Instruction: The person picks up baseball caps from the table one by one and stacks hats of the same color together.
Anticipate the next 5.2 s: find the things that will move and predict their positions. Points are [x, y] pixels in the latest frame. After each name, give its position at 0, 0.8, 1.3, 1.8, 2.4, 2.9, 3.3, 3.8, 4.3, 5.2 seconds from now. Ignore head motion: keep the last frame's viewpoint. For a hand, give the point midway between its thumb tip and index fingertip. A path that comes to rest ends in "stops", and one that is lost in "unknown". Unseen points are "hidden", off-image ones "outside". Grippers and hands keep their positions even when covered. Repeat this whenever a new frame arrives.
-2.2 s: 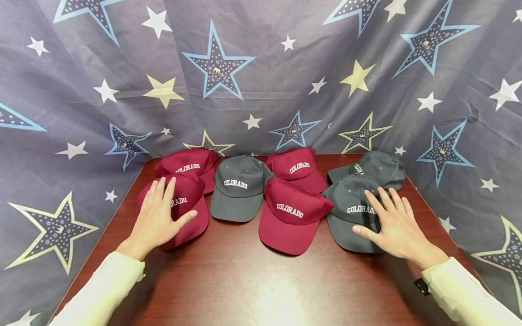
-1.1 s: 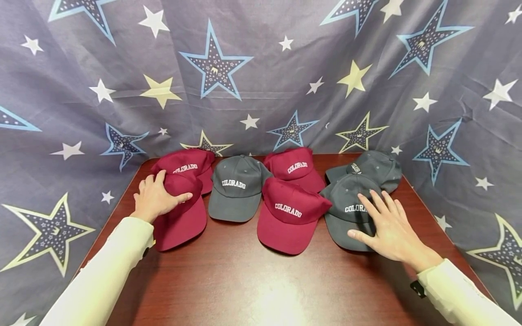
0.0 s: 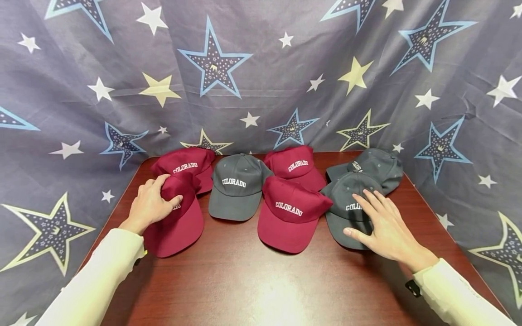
red Colorado baseball cap: [175, 215] [180, 235] [190, 247] [202, 258] [219, 264] stops
left hand: [171, 186] [182, 202] [195, 214] [213, 224] [229, 230] [226, 228] [225, 228] [223, 223] [216, 220] [206, 220]

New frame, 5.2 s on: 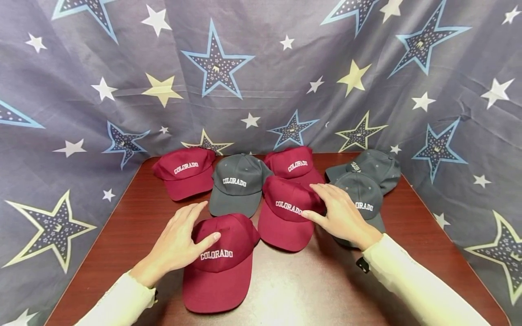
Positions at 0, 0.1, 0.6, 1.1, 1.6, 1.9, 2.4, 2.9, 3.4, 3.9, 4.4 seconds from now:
red Colorado baseball cap: [289, 213] [289, 213] [289, 213] [287, 214] [287, 215] [289, 214] [290, 213] [285, 209] [275, 210] [259, 218] [241, 227]
right hand: [299, 199] [297, 199] [292, 198] [292, 197] [291, 198] [292, 197] [293, 195] [291, 192] [283, 191] [267, 197] [247, 202]

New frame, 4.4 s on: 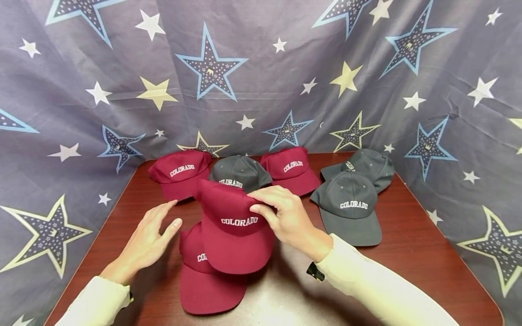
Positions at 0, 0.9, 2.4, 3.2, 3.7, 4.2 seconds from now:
red Colorado baseball cap: [237, 226] [217, 248] [214, 261] stops
left hand: [175, 211] [164, 205] [170, 205] [171, 206] [177, 208] [179, 211]
right hand: [242, 202] [217, 223] [224, 223] [265, 200] [290, 193] [315, 185]

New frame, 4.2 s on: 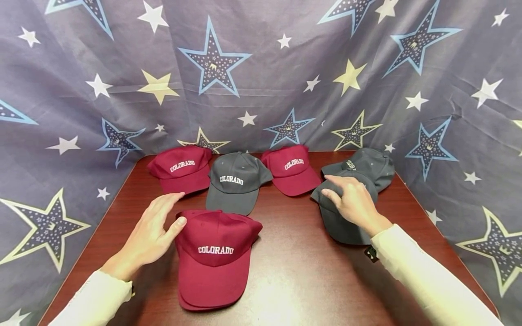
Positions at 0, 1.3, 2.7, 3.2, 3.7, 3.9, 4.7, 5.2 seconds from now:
gray Colorado baseball cap: [348, 207] [349, 207] [337, 217] [317, 228] [304, 245] [301, 248] [299, 252] [300, 252]
right hand: [317, 184] [341, 172] [333, 182] [315, 191] [296, 204] [293, 207] [289, 211] [291, 205]

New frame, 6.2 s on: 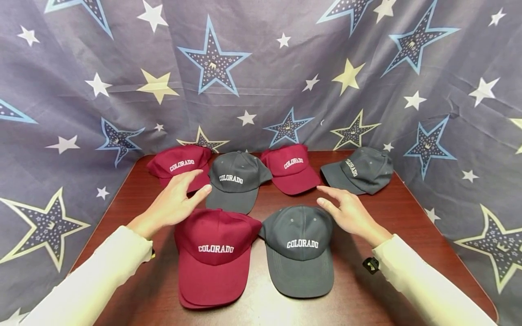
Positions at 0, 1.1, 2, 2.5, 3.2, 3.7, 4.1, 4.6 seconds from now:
gray Colorado baseball cap: [235, 182] [235, 182] [237, 182] [239, 183] [239, 184] [237, 179] [239, 173] [256, 165]
left hand: [201, 179] [225, 162] [232, 163] [230, 167] [227, 171] [226, 164] [228, 155] [242, 148]
right hand: [310, 194] [324, 196] [329, 200] [331, 202] [332, 203] [334, 202] stops

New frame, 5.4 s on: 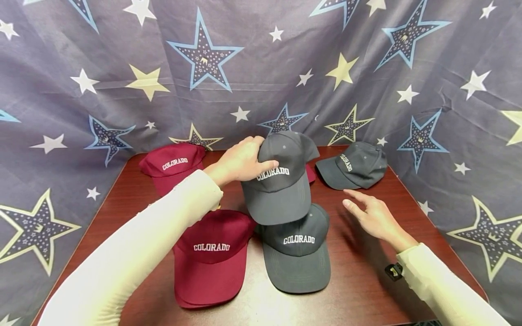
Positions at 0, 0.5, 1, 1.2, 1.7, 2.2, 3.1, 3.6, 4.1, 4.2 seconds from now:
gray Colorado baseball cap: [278, 177] [293, 197] [301, 216] [303, 220] [303, 234] [301, 241] stops
left hand: [264, 156] [281, 173] [290, 192] [292, 196] [293, 210] [292, 218] [281, 208] [262, 191] [243, 184] [240, 184]

